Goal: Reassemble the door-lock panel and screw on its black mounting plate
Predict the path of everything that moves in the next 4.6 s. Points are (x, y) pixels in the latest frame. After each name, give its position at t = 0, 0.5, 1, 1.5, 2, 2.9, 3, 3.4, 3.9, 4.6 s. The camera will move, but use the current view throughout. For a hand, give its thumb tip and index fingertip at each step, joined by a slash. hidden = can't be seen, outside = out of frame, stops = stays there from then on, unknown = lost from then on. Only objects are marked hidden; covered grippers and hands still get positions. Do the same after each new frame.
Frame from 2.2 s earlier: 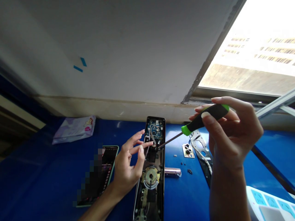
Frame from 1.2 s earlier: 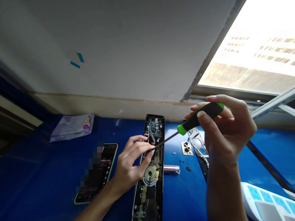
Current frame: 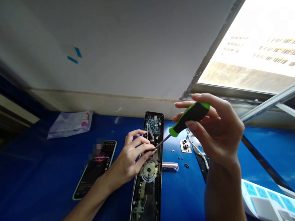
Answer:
green and black screwdriver: (182, 124) (171, 121) (154, 125) (143, 130) (142, 133) (148, 134) (149, 134) (149, 132) (144, 129) (148, 131)
small black screw: (153, 150) (142, 141) hidden hidden hidden hidden hidden hidden hidden hidden
left hand: (149, 149)/(155, 149) (143, 146)/(146, 135) (142, 149)/(147, 140) (143, 150)/(148, 141) (143, 150)/(147, 140) (143, 147)/(146, 131) stops
right hand: (184, 124)/(194, 98) (169, 128)/(184, 98) (154, 135)/(151, 108) (146, 140)/(133, 115) (142, 142)/(127, 123) (151, 135)/(143, 121) (148, 134)/(144, 120) (149, 131)/(143, 116) (153, 126)/(138, 109) (152, 128)/(145, 112)

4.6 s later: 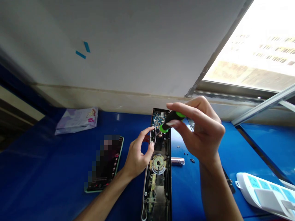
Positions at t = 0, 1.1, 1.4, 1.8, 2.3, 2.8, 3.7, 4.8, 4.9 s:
right hand: (169, 120)/(167, 104) (167, 124)/(167, 108) (172, 123)/(164, 105) (172, 122)/(163, 105) (168, 126)/(168, 109) (165, 127)/(164, 110) (167, 125)/(165, 106) (159, 130)/(152, 120) (160, 127)/(153, 116)

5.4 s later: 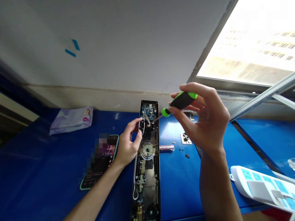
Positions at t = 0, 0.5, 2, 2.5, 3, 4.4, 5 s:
green and black screwdriver: (174, 106) (187, 115) (211, 126) (195, 122) (196, 123) (189, 108) (182, 111)
left hand: (141, 131)/(141, 119) (140, 127)/(140, 116) (179, 134)/(182, 137) (171, 139)/(174, 143) (176, 141)/(176, 143) (156, 136)/(157, 134) (156, 142)/(160, 135)
right hand: (172, 110)/(179, 91) (182, 116)/(189, 104) (209, 127)/(213, 121) (192, 126)/(195, 117) (195, 125)/(197, 118) (188, 105)/(203, 92) (185, 108)/(192, 93)

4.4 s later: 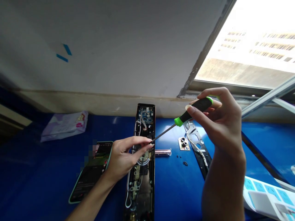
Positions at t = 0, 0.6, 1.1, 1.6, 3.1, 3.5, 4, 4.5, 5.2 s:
green and black screwdriver: (184, 118) (177, 121) (172, 116) (169, 110) (149, 121) (154, 120) (155, 119) (158, 117) (140, 122)
small black screw: (152, 142) (151, 146) (148, 141) (140, 133) (128, 140) (130, 138) (138, 139) (138, 140) hidden
left hand: (151, 145)/(152, 143) (151, 151)/(155, 144) (147, 145)/(148, 141) (135, 135)/(135, 123) (139, 141)/(140, 129) (141, 142)/(140, 132) (142, 139)/(143, 138) (142, 140)/(145, 138) (143, 142)/(143, 135)
right hand: (183, 114)/(199, 101) (179, 118)/(186, 102) (170, 120)/(176, 91) (168, 117)/(185, 89) (151, 130)/(154, 104) (155, 128)/(162, 100) (158, 128)/(167, 100) (156, 122)/(169, 93) (142, 129)/(133, 106)

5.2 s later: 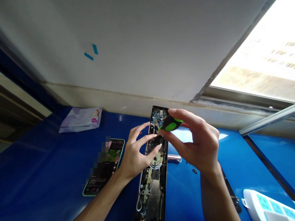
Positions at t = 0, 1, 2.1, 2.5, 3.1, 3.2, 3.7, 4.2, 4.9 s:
green and black screwdriver: (168, 125) (162, 128) (166, 128) (165, 129) (163, 128) (164, 131) (167, 130) stops
left hand: (157, 144)/(157, 136) (147, 138)/(150, 128) (149, 137)/(153, 130) stops
right hand: (164, 132)/(169, 109) (169, 131)/(161, 107) (170, 128)/(166, 110) (170, 128)/(165, 111) (171, 128)/(163, 112) (164, 132)/(163, 118) (166, 129)/(166, 114) (171, 129)/(168, 110) (162, 132)/(163, 115)

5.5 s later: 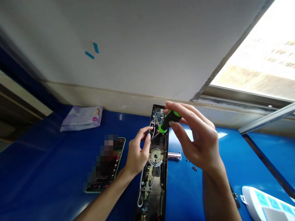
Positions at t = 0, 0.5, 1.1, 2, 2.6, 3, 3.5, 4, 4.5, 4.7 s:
green and black screwdriver: (166, 123) (178, 122) (192, 134) (200, 121) (198, 122) (199, 121) (194, 122) (187, 126) (183, 127) (180, 127)
small black screw: hidden hidden (186, 155) (171, 145) (166, 147) (166, 146) (164, 148) hidden hidden hidden
left hand: (150, 135)/(153, 129) (150, 135)/(152, 127) (172, 151)/(177, 150) (164, 149)/(168, 146) (167, 149)/(165, 150) (165, 149)/(164, 150) (166, 150)/(164, 147) (166, 149)/(166, 137) stops
right hand: (171, 126)/(163, 105) (179, 122)/(183, 105) (188, 133)/(186, 125) (201, 114)/(212, 97) (201, 115)/(211, 99) (202, 115)/(213, 99) (192, 118)/(204, 101) (178, 131)/(183, 110) (173, 133)/(174, 116) (171, 133)/(172, 119)

